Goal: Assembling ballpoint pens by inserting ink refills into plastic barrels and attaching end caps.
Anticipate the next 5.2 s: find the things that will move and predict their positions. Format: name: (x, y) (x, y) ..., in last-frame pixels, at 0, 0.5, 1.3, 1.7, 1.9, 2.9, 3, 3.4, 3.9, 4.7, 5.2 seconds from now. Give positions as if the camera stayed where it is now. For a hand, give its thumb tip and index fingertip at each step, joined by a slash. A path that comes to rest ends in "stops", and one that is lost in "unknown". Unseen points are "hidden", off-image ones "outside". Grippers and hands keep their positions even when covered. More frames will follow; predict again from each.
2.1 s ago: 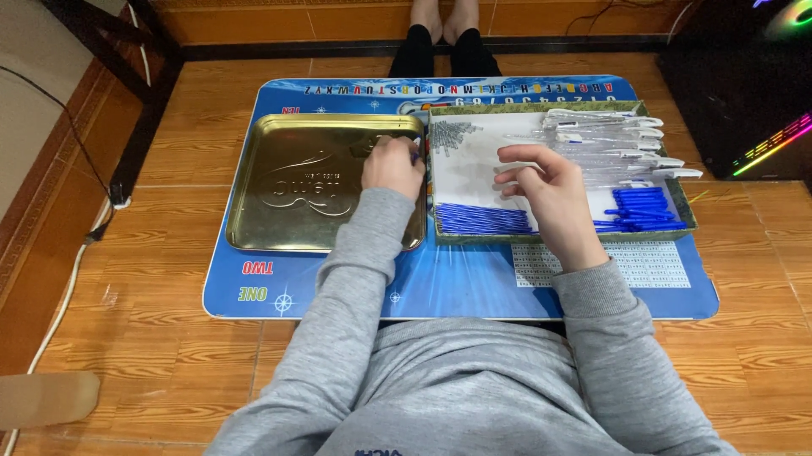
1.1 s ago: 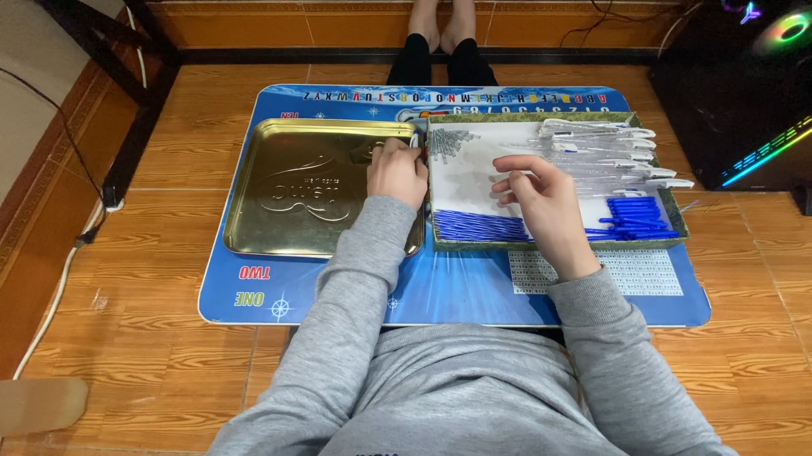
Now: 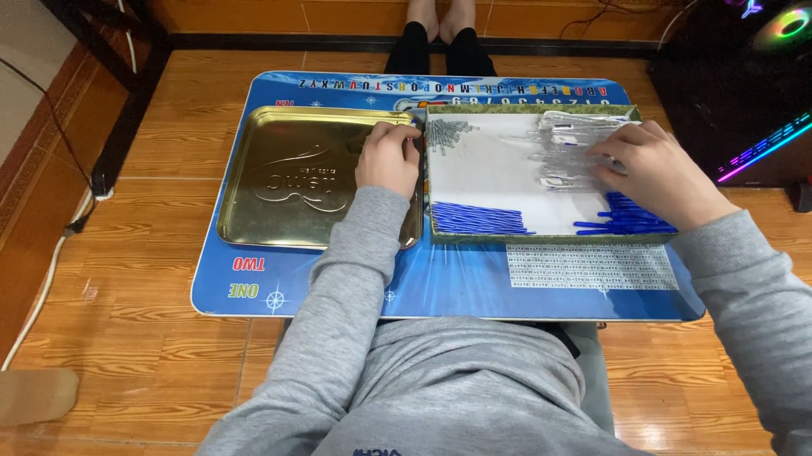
clear pen barrel with white clip: hidden (593, 153) (565, 127) (445, 124) (437, 141) (434, 141) (433, 141) (429, 140) (446, 132) (439, 130) (438, 134)
left hand: (407, 148)/(416, 140) (405, 143)/(417, 133) (462, 139)/(466, 116) (449, 108)/(441, 110) (448, 111)/(441, 114) (438, 114)/(438, 116) (438, 114)/(438, 116) (438, 115)/(437, 119) (465, 134)/(466, 112) (458, 123)/(462, 104) (450, 119)/(459, 106)
right hand: (600, 171)/(597, 153) (603, 163)/(606, 139) (567, 148)/(566, 131) (476, 130)/(465, 118) (461, 138)/(454, 131) (452, 134)/(456, 132) (445, 137)/(449, 134) (444, 128)/(452, 132) (469, 92)/(464, 79) (458, 98)/(450, 98) (475, 207)/(471, 197)

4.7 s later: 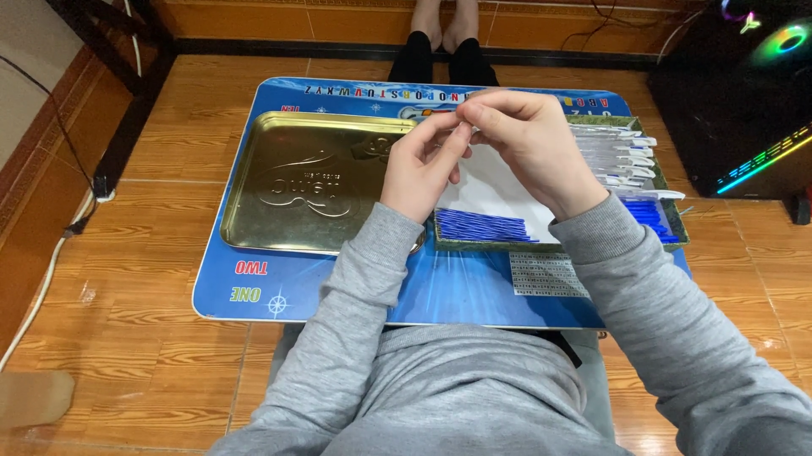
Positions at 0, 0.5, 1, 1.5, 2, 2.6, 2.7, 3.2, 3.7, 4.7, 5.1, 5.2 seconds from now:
clear pen barrel with white clip: (447, 137) (446, 140) (445, 142) (446, 151) (439, 158) (446, 157) (448, 162) (449, 158) (449, 150) (452, 156) (469, 172) (467, 176)
thin blue ink refill: hidden hidden (472, 217) (467, 203) (475, 189) (530, 125) (542, 109) (541, 113) (476, 135) hidden hidden hidden
blue pen end plunger: hidden hidden hidden hidden hidden hidden hidden hidden hidden (613, 226) (557, 168) (533, 155)
left hand: (466, 130)/(470, 111) (458, 126)/(467, 114) (458, 130)/(467, 116) (468, 149)/(471, 135) (464, 154)/(467, 145) (472, 157)/(476, 147) (479, 158)/(482, 147) (480, 151)/(480, 144) (476, 145)/(473, 136) (479, 152)/(476, 146) (500, 172)/(499, 163) (499, 170)/(501, 164)
right hand: (467, 106)/(460, 106) (480, 213)/(477, 203) (478, 223)/(474, 219) (481, 213)/(475, 215) (484, 195)/(477, 200) (534, 129)/(526, 127) (540, 112)/(532, 112) (554, 101)/(534, 109) (565, 203)/(561, 195) (617, 231)/(612, 224) (549, 172)/(545, 141) (539, 151)/(538, 125)

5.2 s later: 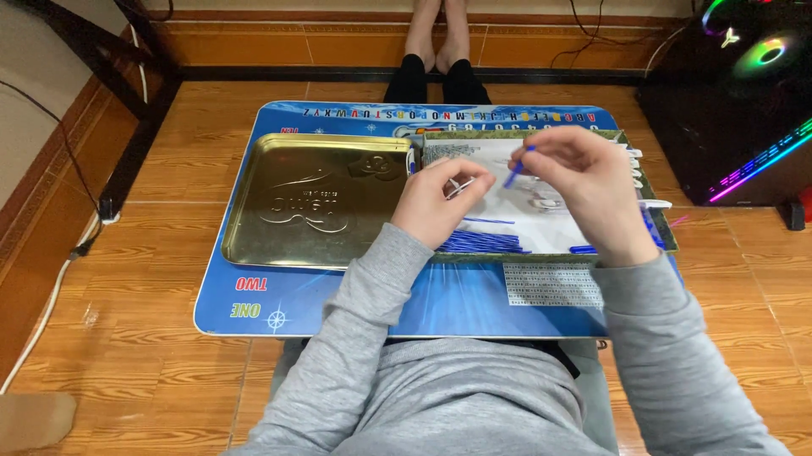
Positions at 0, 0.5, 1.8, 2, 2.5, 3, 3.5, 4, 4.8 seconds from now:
clear pen barrel with white clip: (457, 189) (454, 189) (455, 179) (473, 174) (445, 159) (470, 181) (467, 170) (371, 137) (336, 152)
blue pen end plunger: (519, 167) (510, 158) (483, 161) (492, 160) (453, 137) (491, 163) (491, 151) (395, 120) (305, 149)
left hand: (488, 182)/(489, 176) (488, 180)/(489, 169) (489, 167)/(486, 167) (504, 170)/(495, 157) (457, 145)/(466, 124) (490, 184)/(486, 139) (478, 170)/(483, 152) (379, 137)/(380, 131) (333, 152)/(323, 144)
right hand: (524, 163)/(523, 139) (522, 148)/(528, 132) (503, 182)/(482, 160) (546, 163)/(551, 125) (551, 163)/(556, 138) (541, 164)/(521, 158) (535, 169)/(515, 167) (547, 165)/(523, 164) (544, 166)/(524, 160)

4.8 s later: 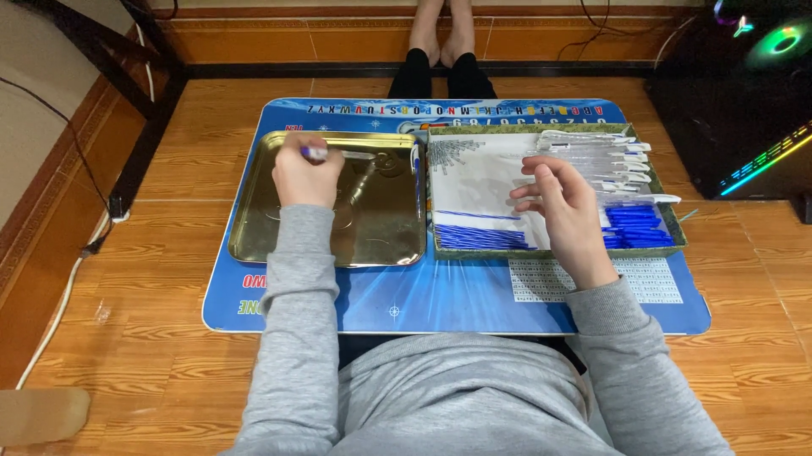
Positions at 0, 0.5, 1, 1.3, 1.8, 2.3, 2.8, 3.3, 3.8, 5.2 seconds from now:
clear pen barrel with white clip: (337, 155) (393, 168) (413, 165) (414, 164) (411, 160) (409, 166) (407, 175) (403, 186) stops
clear pen barrel with white clip: hidden hidden hidden hidden hidden hidden (576, 200) (525, 199) (417, 162) (423, 161)
left hand: (335, 155)/(325, 147) (385, 186)/(383, 184) (415, 181)/(409, 179) (417, 177)/(412, 178) (408, 167)/(407, 152) (425, 163)/(429, 145) (438, 166)/(443, 151) (469, 142)/(496, 183) (426, 133)/(436, 142) (436, 146)/(439, 146)
right hand: (544, 166)/(524, 160) (538, 173)/(521, 165) (533, 177)/(516, 171) (531, 173)/(513, 169) (581, 206)/(575, 179) (582, 209)/(578, 193) (580, 217)/(578, 201) (527, 207)/(529, 189) (473, 160)/(469, 151) (450, 168)/(456, 164)

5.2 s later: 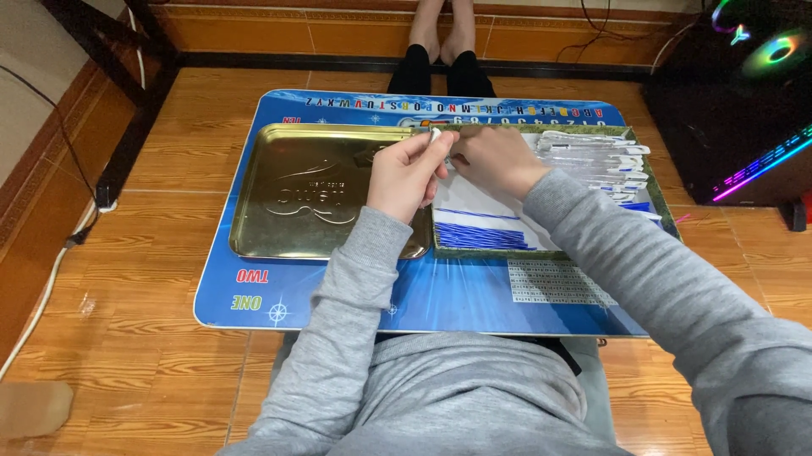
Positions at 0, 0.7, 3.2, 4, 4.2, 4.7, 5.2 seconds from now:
clear pen barrel with white clip: (431, 152) (447, 160) (424, 131) (424, 128) (424, 129) (424, 131) (450, 151)
thin blue ink refill: hidden hidden hidden hidden (481, 228) (483, 225) (520, 154)
left hand: (446, 136)/(448, 137) (459, 144)/(471, 146) (434, 102)/(436, 101) (442, 111)/(443, 109) (440, 111)/(442, 110) (437, 111)/(442, 112) (475, 155)/(478, 144)
right hand: (456, 161)/(461, 157) (486, 132)/(480, 118) (626, 6)/(589, 20) (500, 238)/(499, 236) (500, 239)/(498, 235) (500, 230)/(494, 228) (543, 158)/(535, 151)

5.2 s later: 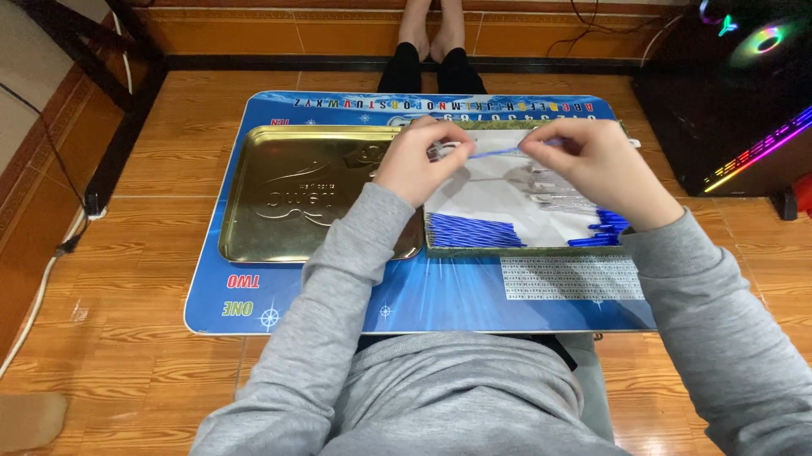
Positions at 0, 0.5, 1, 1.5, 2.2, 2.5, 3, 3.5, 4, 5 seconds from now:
clear pen barrel with white clip: (441, 149) (449, 149) (450, 149) (455, 154) (453, 153) (458, 154) (454, 157) (448, 159) (455, 166) (474, 156)
thin blue ink refill: (510, 151) (524, 136) (522, 139) (480, 145) hidden hidden hidden hidden hidden hidden
blue pen end plunger: hidden hidden hidden hidden (610, 226) (613, 224) (616, 192) (499, 138) (507, 139) (495, 141)
left hand: (466, 152)/(469, 141) (474, 148)/(471, 147) (475, 149)/(472, 144) (478, 155)/(481, 137) (476, 152)/(477, 138) (483, 155)/(485, 139) (479, 155)/(481, 141) (478, 152)/(482, 143) (484, 158)/(487, 151) (492, 157)/(490, 140)
right hand: (533, 154)/(526, 147) (553, 129)/(551, 133) (548, 136)/(550, 138) (526, 175)/(523, 151) (613, 228)/(617, 224) (619, 235)/(622, 227) (598, 193)/(599, 187) (506, 129)/(511, 117) (512, 131)/(519, 121) (515, 158)/(504, 134)

